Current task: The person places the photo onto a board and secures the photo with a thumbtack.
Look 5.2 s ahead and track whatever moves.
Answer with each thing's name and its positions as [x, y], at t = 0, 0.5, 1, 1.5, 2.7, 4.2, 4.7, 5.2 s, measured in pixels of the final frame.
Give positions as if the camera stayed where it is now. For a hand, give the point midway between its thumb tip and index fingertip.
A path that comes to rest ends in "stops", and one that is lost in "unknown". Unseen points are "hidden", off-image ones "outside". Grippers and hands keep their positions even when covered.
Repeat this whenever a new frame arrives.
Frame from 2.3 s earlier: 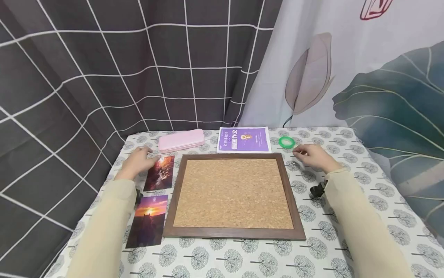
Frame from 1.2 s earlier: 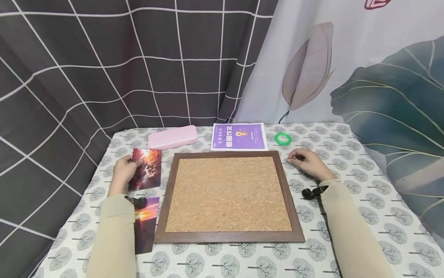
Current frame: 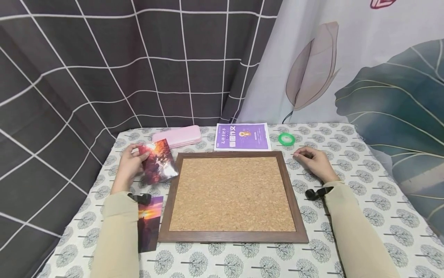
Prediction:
red autumn stream photo: [158, 162] [172, 164] [192, 170] [200, 179] [203, 188] stops
small thumbtack: [293, 155] [294, 154] [283, 142] [251, 144] [203, 167] stops
left hand: [147, 148] [160, 149] [184, 153] [193, 161] [200, 171] stops
right hand: [298, 155] [299, 154] [287, 143] [255, 143] [205, 167] stops

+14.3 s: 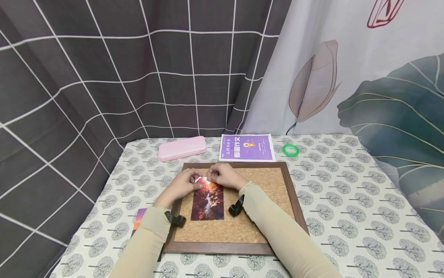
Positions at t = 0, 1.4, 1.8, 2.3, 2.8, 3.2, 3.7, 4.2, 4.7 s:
red autumn stream photo: [208, 198] [208, 198] [208, 198] [208, 198] [209, 199] [217, 201] stops
purple sunset photo: [139, 219] [139, 219] [139, 219] [139, 219] [139, 219] [139, 219] [139, 219] [147, 234] [147, 233]
left hand: [205, 181] [203, 181] [203, 181] [203, 181] [202, 181] [197, 170] [149, 204] [149, 217] [151, 214]

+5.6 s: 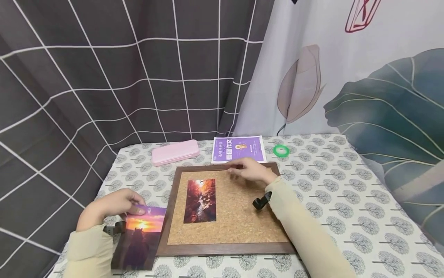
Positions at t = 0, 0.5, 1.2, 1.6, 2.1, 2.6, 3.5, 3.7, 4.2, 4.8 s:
purple sunset photo: [139, 236] [150, 225] [185, 205] [213, 196] [230, 198] [232, 203] [235, 211] [236, 212] [236, 212] [237, 208]
left hand: [146, 214] [154, 204] [184, 185] [208, 179] [224, 181] [226, 185] [230, 193] [231, 194] [231, 194] [232, 188]
right hand: [230, 169] [247, 166] [279, 158] [301, 161] [313, 173] [302, 183] [309, 174] [306, 172] [295, 172] [293, 172]

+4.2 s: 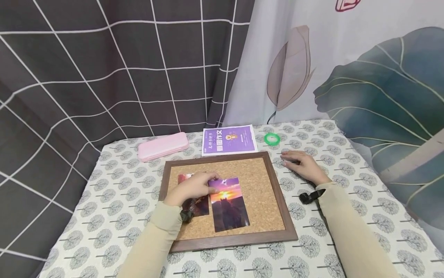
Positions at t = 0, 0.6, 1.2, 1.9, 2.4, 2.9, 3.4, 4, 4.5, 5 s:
purple sunset photo: [229, 204] [229, 200] [231, 190] stops
small thumbtack: hidden hidden [281, 160] [285, 161] [277, 152] [248, 152] [226, 168] [228, 172] stops
left hand: [223, 186] [224, 180] [220, 174] stops
right hand: [286, 160] [284, 160] [286, 160] [289, 160] [282, 152] [252, 153] [229, 169] stops

